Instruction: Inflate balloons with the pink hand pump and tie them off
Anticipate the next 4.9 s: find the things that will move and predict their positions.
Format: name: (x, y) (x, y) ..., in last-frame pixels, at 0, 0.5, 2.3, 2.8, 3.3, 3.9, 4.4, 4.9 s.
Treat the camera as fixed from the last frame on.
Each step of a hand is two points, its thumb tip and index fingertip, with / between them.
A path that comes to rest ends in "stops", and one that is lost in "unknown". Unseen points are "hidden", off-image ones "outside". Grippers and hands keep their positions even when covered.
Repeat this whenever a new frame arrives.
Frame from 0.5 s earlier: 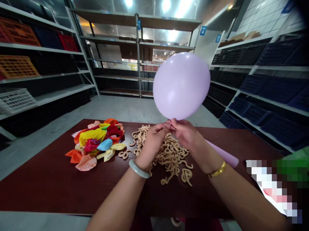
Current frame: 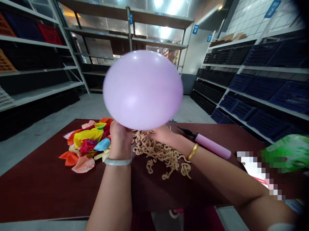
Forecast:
lilac balloon: (143, 90) (133, 98) (166, 92) (150, 95) (170, 97) (168, 102) (171, 102) (167, 102)
short beige cord: hidden (155, 118) (149, 119) (156, 122) (168, 125) (170, 129) (171, 127) (173, 129)
left hand: (126, 112)/(126, 118) (135, 116)/(136, 117) (152, 118)/(149, 121) (157, 119)/(156, 124) (169, 126)/(171, 127) (169, 129)/(169, 130) (170, 126)/(171, 127) (172, 128)/(174, 129)
right hand: (144, 137)/(140, 133) (154, 114)/(155, 117) unknown

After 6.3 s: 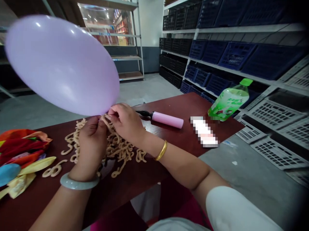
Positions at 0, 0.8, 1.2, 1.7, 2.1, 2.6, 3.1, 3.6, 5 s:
lilac balloon: (63, 66) outside (49, 60) (9, 61) (71, 68) (52, 59) (86, 56) (80, 105) (80, 105)
short beige cord: (106, 121) (101, 124) (102, 122) (115, 126) (112, 128) (108, 130) (111, 89) hidden hidden
left hand: (106, 118)/(111, 117) (98, 117)/(107, 115) (102, 118)/(109, 115) (113, 120)/(118, 119) (115, 123)/(111, 134) (99, 118)/(104, 127) (57, 118)/(64, 121) (49, 119)/(54, 121) outside
right hand: (106, 114)/(108, 118) (103, 113)/(108, 115) (100, 116)/(105, 117) (111, 111)/(116, 111) unknown

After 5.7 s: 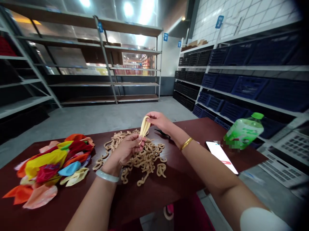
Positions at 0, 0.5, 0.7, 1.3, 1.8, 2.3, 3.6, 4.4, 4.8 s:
pale yellow balloon: (144, 127) (123, 128) (111, 128) (115, 134) (119, 132) (122, 132) (83, 134) (78, 130) (97, 130)
pink hand pump: (163, 133) (178, 137) (169, 127) (150, 143) (152, 142) (153, 141) (153, 143) (151, 144) (150, 145)
left hand: (144, 139)/(144, 140) (126, 129)/(125, 125) (115, 128)/(116, 124) (117, 129)/(118, 128) (126, 129)/(127, 128) (131, 130)/(133, 130) (106, 128)/(106, 130) (104, 127)/(104, 131) (120, 130)/(122, 135)
right hand: (146, 120)/(144, 120) (174, 143)/(178, 134) (165, 133)/(169, 126) (148, 149)/(150, 140) (149, 148)/(151, 140) (149, 147)/(151, 139) (152, 148)/(154, 141) (149, 150)/(151, 143) (149, 153)/(151, 145)

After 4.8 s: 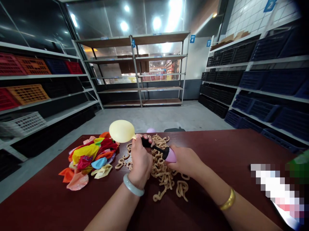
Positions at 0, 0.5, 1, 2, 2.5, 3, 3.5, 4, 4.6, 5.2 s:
pale yellow balloon: (122, 131) (107, 130) (118, 132) (106, 133) (126, 131) (100, 128) (128, 132) (90, 131) (124, 135) (92, 131)
left hand: (140, 133)/(142, 138) (127, 129)/(127, 134) (139, 133)/(138, 137) (129, 133)/(130, 137) (151, 136)/(151, 141) (125, 130)/(125, 134) (151, 138)/(152, 143) (121, 130)/(120, 133) (150, 138)/(150, 141) (126, 130)/(123, 133)
right hand: (168, 162)/(171, 154) (168, 161)/(171, 152) (171, 160)/(175, 153) (170, 161)/(173, 155) (167, 159)/(170, 152) (170, 159)/(174, 152) (169, 160)/(172, 153) (168, 160)/(171, 152) (172, 158)/(175, 150) (169, 156)/(172, 149)

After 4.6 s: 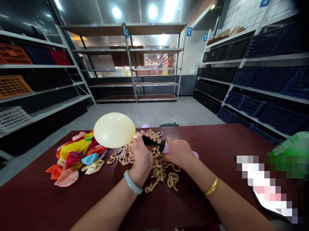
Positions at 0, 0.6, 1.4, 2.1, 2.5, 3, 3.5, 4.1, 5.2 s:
pale yellow balloon: (114, 130) (78, 126) (113, 124) (85, 127) (113, 125) (71, 125) (116, 123) (69, 129) (70, 127)
left hand: (142, 133)/(142, 136) (117, 125)/(114, 128) (144, 133)/(146, 137) (123, 127)/(122, 131) (145, 134)/(147, 138) (111, 124)/(111, 129) (145, 134)/(148, 137) (114, 126)/(112, 129) (114, 124)/(113, 128)
right hand: (164, 152)/(167, 144) (162, 150)/(164, 143) (160, 152)/(161, 146) (163, 152)/(166, 145) (162, 154)/(163, 147) (161, 152)/(164, 145) stops

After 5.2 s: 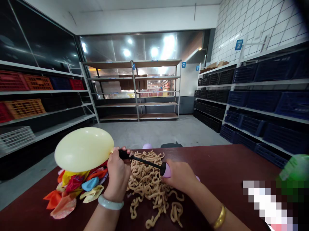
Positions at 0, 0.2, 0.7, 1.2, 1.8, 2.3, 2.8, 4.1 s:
pale yellow balloon: (84, 150) (91, 139) (121, 139) (82, 147) (117, 144) (86, 140) (106, 144) (108, 147)
left hand: (121, 146)/(119, 150) (127, 148)/(125, 152) (150, 154)/(150, 158) (121, 147)/(119, 149) (150, 156)/(151, 160) (124, 148)/(122, 151) (139, 152)/(139, 156) (139, 152)/(140, 157)

